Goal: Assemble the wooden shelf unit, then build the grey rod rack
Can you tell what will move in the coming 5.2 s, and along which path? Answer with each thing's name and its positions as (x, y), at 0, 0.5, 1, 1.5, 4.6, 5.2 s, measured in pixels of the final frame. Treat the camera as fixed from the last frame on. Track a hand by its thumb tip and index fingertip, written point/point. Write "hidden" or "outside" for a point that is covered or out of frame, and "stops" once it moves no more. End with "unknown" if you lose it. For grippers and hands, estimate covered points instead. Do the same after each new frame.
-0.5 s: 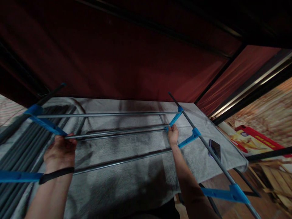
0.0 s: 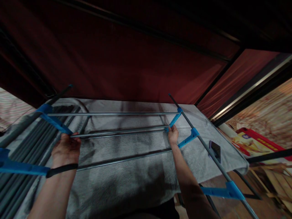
grey metal rod: (123, 132) (126, 133) (129, 132) (129, 131) (126, 131) (126, 129)
grey rod rack with blue brackets: (128, 135) (126, 136) (123, 138) (122, 137) hidden (121, 138)
right hand: (170, 128)/(169, 127) (166, 134)/(168, 129) (129, 134)/(125, 130) (128, 134)/(123, 131) (74, 135)/(68, 131) (73, 132)/(66, 126)

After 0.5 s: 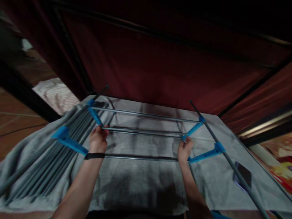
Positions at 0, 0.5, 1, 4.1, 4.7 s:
left hand: (100, 127)/(101, 127) (102, 126)/(97, 126) (86, 121)/(100, 122) unknown
right hand: (182, 141)/(185, 136) (146, 134)/(142, 130) (145, 133)/(140, 130) (104, 126)/(100, 122) (104, 123)/(100, 118)

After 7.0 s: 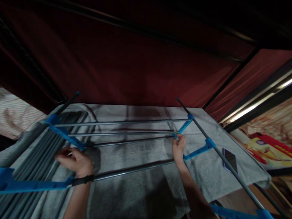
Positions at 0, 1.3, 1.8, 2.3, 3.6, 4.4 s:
grey metal rod: (125, 133) (139, 135) (138, 135) (139, 135) (143, 138) (143, 134)
grey rod rack with blue brackets: (132, 142) (131, 144) hidden hidden (136, 145) (138, 144)
right hand: (175, 139)/(176, 134) (70, 140)/(77, 138) (74, 139)/(77, 138) (77, 143)/(78, 142) (86, 144)/(86, 145) (88, 145)/(81, 136)

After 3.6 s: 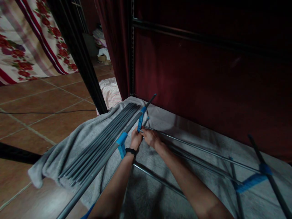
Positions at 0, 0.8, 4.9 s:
grey metal rod: (183, 154) (183, 149) (174, 146)
grey rod rack with blue brackets: (178, 158) (177, 159) (171, 151)
left hand: (142, 132)/(144, 129) (141, 132)/(142, 130) (177, 156)/(178, 154)
right hand: (141, 133)/(140, 133) (142, 134)/(140, 125) (232, 177)/(228, 181)

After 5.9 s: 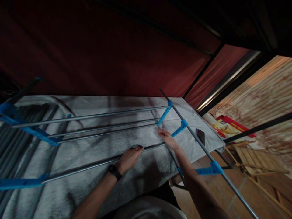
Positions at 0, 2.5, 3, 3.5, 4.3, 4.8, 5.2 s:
left hand: (139, 154)/(144, 151) (140, 151)/(143, 148) (119, 135)/(121, 128) (119, 133)/(121, 130) (122, 133)/(126, 127) (140, 123)/(141, 121) (145, 122)/(147, 121)
right hand: (159, 134)/(158, 132) (167, 135)/(165, 140) (159, 147)/(159, 145) (157, 127)/(157, 123) unknown

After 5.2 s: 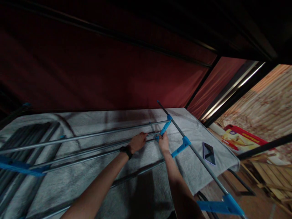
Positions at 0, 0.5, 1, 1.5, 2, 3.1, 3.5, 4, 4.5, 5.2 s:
grey metal rod: (105, 147) (106, 146) (107, 147) (106, 147) (105, 149) (110, 154) stops
grey rod rack with blue brackets: (112, 152) (114, 152) (115, 152) (114, 152) (114, 152) (113, 155) (120, 153) (120, 153) stops
left hand: (145, 138)/(148, 136) (161, 135)/(161, 133) (160, 135)/(160, 135) (158, 136)/(160, 136) (158, 139)/(160, 137) outside (17, 149)/(22, 144) (17, 150)/(24, 144) (18, 149)/(23, 144) (56, 158)/(31, 150)
right hand: (160, 136)/(160, 132) (162, 137)/(161, 133) (162, 137)/(161, 133) (161, 138)/(161, 133) (160, 137)/(160, 134) (122, 134)/(120, 130) (128, 133)/(126, 128) (129, 133)/(127, 129) (129, 133)/(127, 129) (131, 130)/(128, 127)

